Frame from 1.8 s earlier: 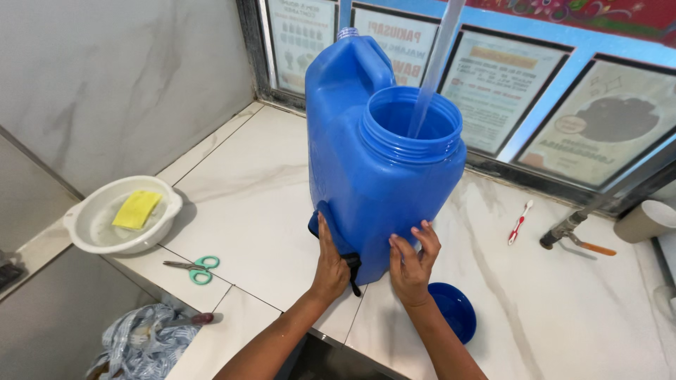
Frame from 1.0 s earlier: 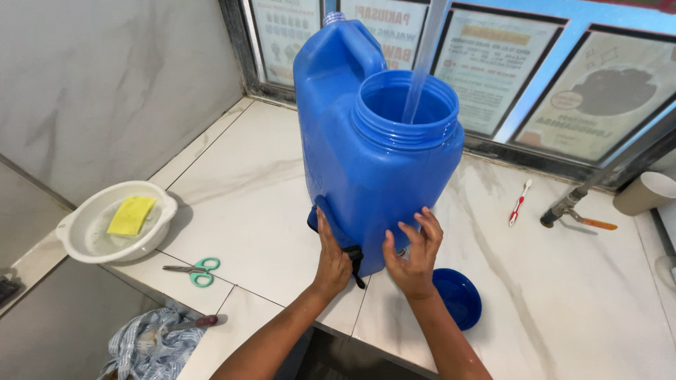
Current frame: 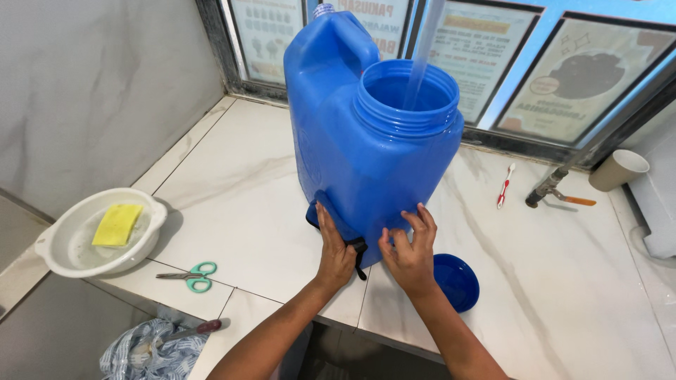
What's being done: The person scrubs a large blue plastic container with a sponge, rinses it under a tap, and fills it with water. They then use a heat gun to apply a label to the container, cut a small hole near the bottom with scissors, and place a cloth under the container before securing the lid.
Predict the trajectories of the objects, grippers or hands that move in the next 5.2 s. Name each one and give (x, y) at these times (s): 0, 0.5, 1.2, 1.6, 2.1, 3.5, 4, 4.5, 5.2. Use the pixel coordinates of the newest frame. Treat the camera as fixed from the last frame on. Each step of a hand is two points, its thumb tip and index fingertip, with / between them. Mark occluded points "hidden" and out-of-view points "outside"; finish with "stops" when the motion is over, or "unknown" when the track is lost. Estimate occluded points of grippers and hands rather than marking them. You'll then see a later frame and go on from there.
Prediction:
scissors with mint-green handles: (189, 277) (189, 277) (189, 277) (189, 277) (189, 277) (218, 251) (289, 242) (329, 263) (396, 252)
blue and black cloth: (336, 229) (336, 230) (336, 230) (336, 230) (336, 230) (313, 258) stops
left hand: (353, 246)/(324, 208) (353, 246)/(324, 207) (353, 246)/(324, 208) (355, 246)/(324, 208) (355, 244)/(324, 209) (246, 257)/(234, 242) (310, 263)/(305, 242) (329, 302)/(339, 282) (361, 257)/(342, 238)
right hand: (386, 230)/(394, 235) (390, 228)/(396, 229) (385, 234)/(391, 229) (383, 233)/(386, 230) (384, 233)/(388, 230) (385, 235)/(388, 231) (385, 233)/(389, 231) (381, 232)/(384, 230) (389, 256)/(388, 244)

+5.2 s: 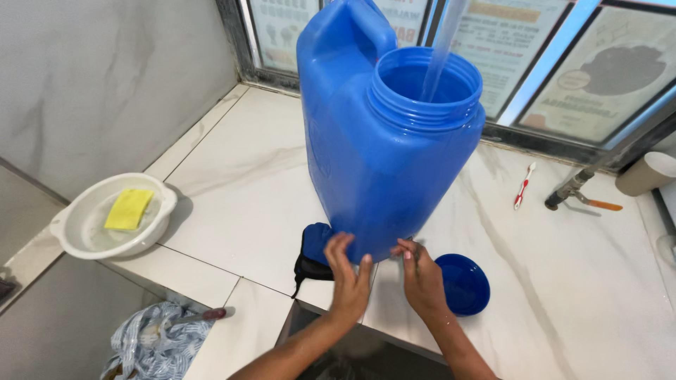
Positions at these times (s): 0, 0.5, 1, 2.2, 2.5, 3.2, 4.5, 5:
scissors with mint-green handles: (406, 251) (423, 233) (428, 234) (428, 240) (423, 241) (423, 229) (438, 245) (425, 247)
left hand: (369, 254)/(350, 233) (398, 233)/(339, 201) (400, 235)/(339, 202) (375, 234)/(340, 203) (383, 235)/(340, 204) (401, 231)/(339, 205) (369, 237)/(338, 204) (369, 238)/(337, 204)
right hand: (398, 254)/(397, 241) (403, 238)/(407, 238) (403, 239)/(406, 238) (394, 229)/(402, 225) (398, 233)/(407, 228) (401, 232)/(407, 235) (406, 229)/(412, 224) (398, 231)/(403, 227)

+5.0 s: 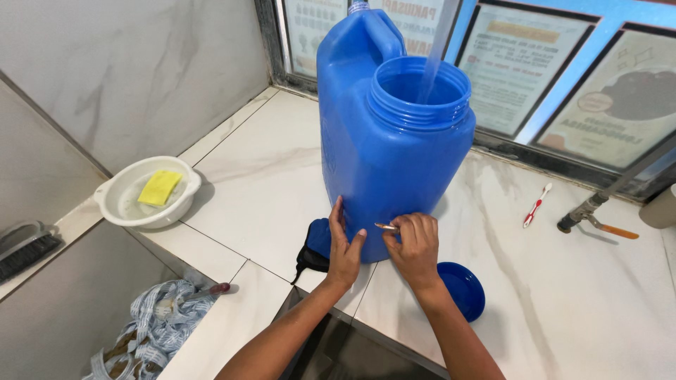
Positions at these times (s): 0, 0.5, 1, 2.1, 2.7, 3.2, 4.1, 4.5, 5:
scissors with mint-green handles: (393, 228) (403, 230) (401, 224) (424, 223) (419, 215) (419, 214) (407, 234) (405, 235) (399, 228)
left hand: (364, 231)/(338, 198) (359, 232)/(340, 200) (362, 233)/(346, 202) (372, 238)/(386, 219) (372, 243)/(379, 235) (377, 235)/(390, 216) (362, 232)/(360, 224) (358, 240)/(353, 231) (370, 240)/(366, 232)
right hand: (392, 227)/(396, 224) (399, 233)/(403, 218) (401, 225)/(403, 220) (424, 231)/(420, 222) (422, 218)/(435, 220) (422, 219)/(435, 219) (408, 216)/(406, 210) (407, 219)/(409, 219) (406, 215)/(407, 213)

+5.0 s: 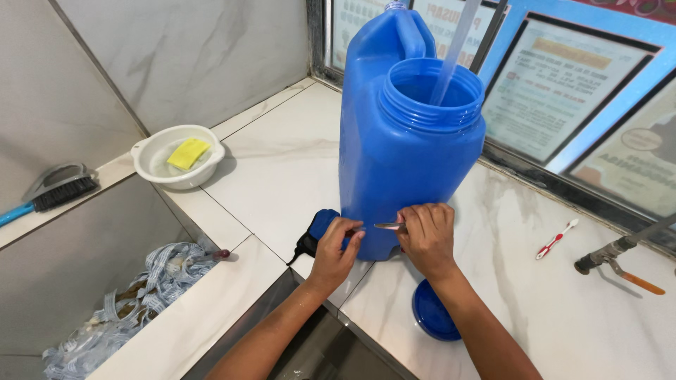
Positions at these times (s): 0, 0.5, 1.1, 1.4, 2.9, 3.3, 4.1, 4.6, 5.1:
scissors with mint-green handles: (394, 227) (400, 229) (407, 232) (394, 226) (303, 241) (212, 227) (238, 206) stops
blue and black cloth: (316, 232) (316, 232) (316, 232) (316, 232) (316, 232) (316, 232) (316, 232) (329, 262) (368, 232)
left hand: (363, 233)/(361, 225) (365, 233)/(366, 222) (365, 232)/(366, 221) (369, 232)/(369, 221) (280, 246)/(285, 247) (191, 227)/(195, 226) (160, 234)/(162, 232) (186, 235)/(180, 245) (283, 206)/(274, 216)
right hand: (403, 216)/(404, 214) (405, 216)/(404, 211) (401, 216)/(407, 214) (403, 215)/(404, 213) (289, 243)/(285, 245) (194, 224)/(193, 225) (225, 194)/(244, 188) (346, 258)/(350, 249) (388, 221)/(392, 217)

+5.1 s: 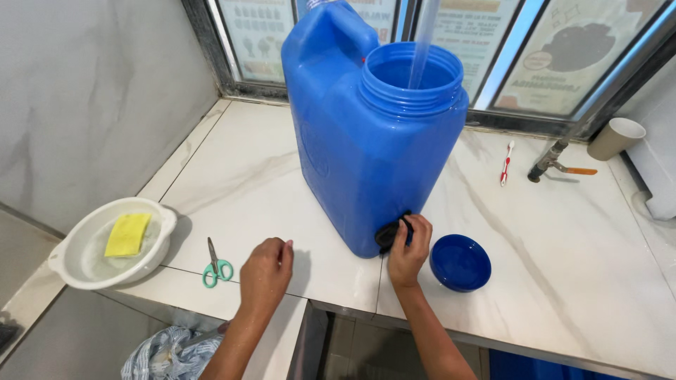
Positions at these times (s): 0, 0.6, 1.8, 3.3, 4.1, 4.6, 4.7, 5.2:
blue and black cloth: (393, 232) (392, 220) (348, 229) (294, 24) (350, 236) (472, 175) (433, 168) (358, 36)
left hand: (288, 245)/(282, 259) (320, 245)/(314, 259) (354, 251)/(344, 231) (281, 2)/(300, 7) (355, 241)/(340, 227) (456, 210)/(449, 180) (417, 200)/(390, 177) (394, 205)/(331, 189)
right hand: (401, 212)/(404, 207) (403, 210)/(405, 204) (365, 240)/(360, 227) (459, 160)/(444, 144) (442, 173)/(432, 156) (498, 167)/(464, 161) (460, 153)/(426, 150) (357, 32)/(343, 31)

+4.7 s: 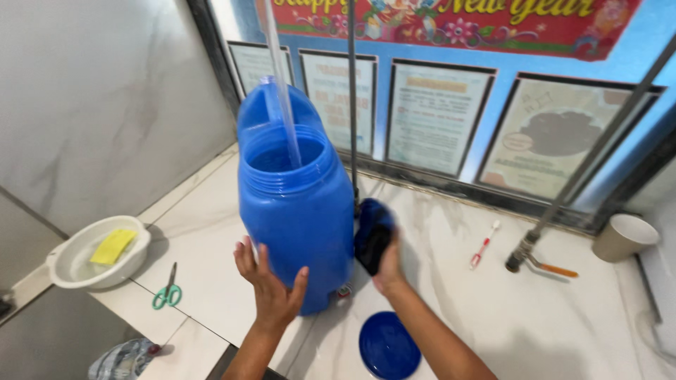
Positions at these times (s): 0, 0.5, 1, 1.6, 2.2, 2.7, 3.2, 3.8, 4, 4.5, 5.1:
blue and black cloth: (373, 235) (316, 107) (384, 248) (427, 297) (372, 273) (387, 282) (330, 372) (294, 364) outside (474, 372) (415, 285)
round dark blue lid: (390, 345) (390, 345) (390, 345) (390, 343) (260, 344) (231, 292) (155, 345) (195, 309) (219, 280) (240, 274) (264, 269)
left hand: (306, 268)/(264, 241) (301, 267)/(240, 241) (300, 267)/(243, 242) outside/(375, 316) (270, 373)/(227, 328) (217, 305)/(205, 297) (123, 372)/(130, 348) (166, 336)/(163, 315) (196, 304)/(186, 284) (225, 281)/(196, 241) (261, 265)/(249, 255)
right hand: (399, 225)/(373, 217) (309, 106)/(303, 102) (386, 229)/(384, 238) (421, 272)/(424, 259) (338, 235)/(340, 221) (355, 273)/(351, 258) (300, 369)/(304, 344) outside/(280, 356) outside (454, 354)/(467, 329) (381, 238)/(388, 226)

